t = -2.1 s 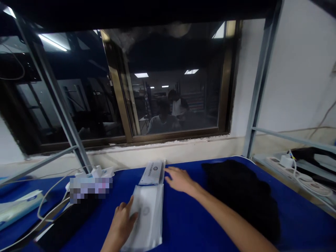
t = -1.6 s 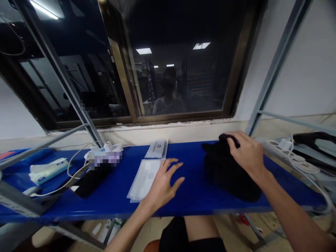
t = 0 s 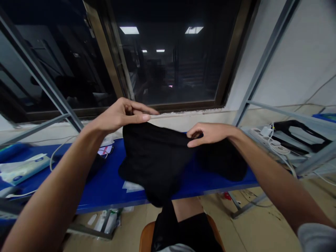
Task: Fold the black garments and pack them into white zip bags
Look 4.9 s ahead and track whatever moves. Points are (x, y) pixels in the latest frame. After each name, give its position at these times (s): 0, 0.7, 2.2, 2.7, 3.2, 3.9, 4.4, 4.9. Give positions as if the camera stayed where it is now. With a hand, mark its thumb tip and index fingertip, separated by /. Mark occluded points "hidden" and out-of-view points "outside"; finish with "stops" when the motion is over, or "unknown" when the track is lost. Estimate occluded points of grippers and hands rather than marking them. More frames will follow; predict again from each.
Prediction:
black garment: (156, 160) (184, 144) (181, 170) (184, 170) (184, 170) (182, 167) (182, 164) (183, 164)
large stack of white zip bags: (132, 186) (132, 186) (139, 166) stops
left hand: (151, 121)/(155, 116) (133, 99)/(134, 107) (135, 160)/(130, 156) (157, 143)/(158, 138) (164, 142)/(163, 141) (175, 135)/(171, 135) (174, 137)/(170, 137) (178, 142)/(170, 142)

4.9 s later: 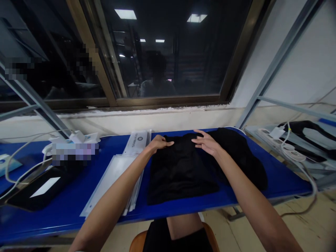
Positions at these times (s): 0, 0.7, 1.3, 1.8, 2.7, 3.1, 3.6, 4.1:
black garment: (180, 170) (182, 168) (182, 164) (179, 167) (185, 164) (179, 163) (180, 166) (188, 177)
left hand: (175, 143)/(166, 143) (175, 145)/(171, 142) (169, 143)/(171, 138) (172, 158)/(176, 146) (170, 163)/(178, 158) (154, 166)/(164, 164) (162, 179)/(170, 173) (159, 177)/(172, 167)
right hand: (192, 141)/(194, 131) (189, 142)/(191, 138) (194, 140)/(189, 142) (182, 152)/(176, 148) (203, 155)/(197, 159) (207, 160)/(199, 164) (205, 167)/(192, 164) (217, 179)/(205, 175)

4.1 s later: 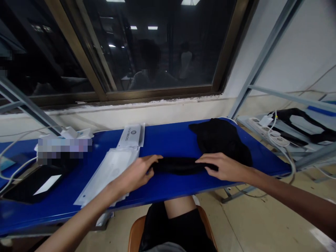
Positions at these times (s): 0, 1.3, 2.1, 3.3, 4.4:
black garment: (180, 166) (182, 146) (177, 160) (172, 160) (174, 179)
left hand: (151, 166)/(163, 157) (171, 140)/(174, 138) (176, 174)/(175, 175) (157, 168)/(162, 161) (169, 163)/(179, 164)
right hand: (205, 165)/(194, 162) (199, 143)/(196, 138) (175, 147)/(173, 150) (166, 164)/(159, 148) (172, 180)/(160, 142)

